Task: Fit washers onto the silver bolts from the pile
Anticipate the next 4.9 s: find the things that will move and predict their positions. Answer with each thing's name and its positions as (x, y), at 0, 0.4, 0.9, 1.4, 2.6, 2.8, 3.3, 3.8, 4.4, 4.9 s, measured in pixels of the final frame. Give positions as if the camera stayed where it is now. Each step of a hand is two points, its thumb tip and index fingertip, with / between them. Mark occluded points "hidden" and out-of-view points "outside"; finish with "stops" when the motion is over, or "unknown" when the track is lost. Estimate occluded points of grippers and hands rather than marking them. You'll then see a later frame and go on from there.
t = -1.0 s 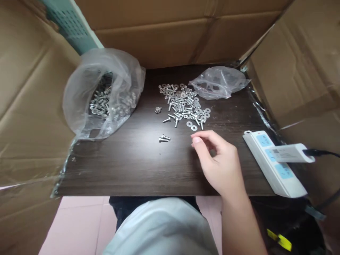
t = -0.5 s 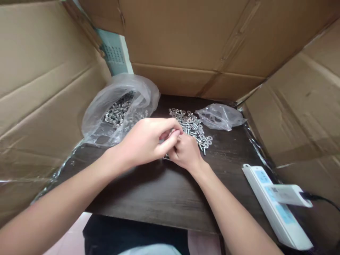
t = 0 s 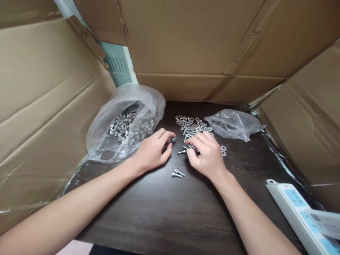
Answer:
right hand: (191, 145)/(185, 146) (184, 151)/(182, 150) (182, 143)/(180, 136) (178, 141)/(176, 140) (180, 143)/(177, 141) stops

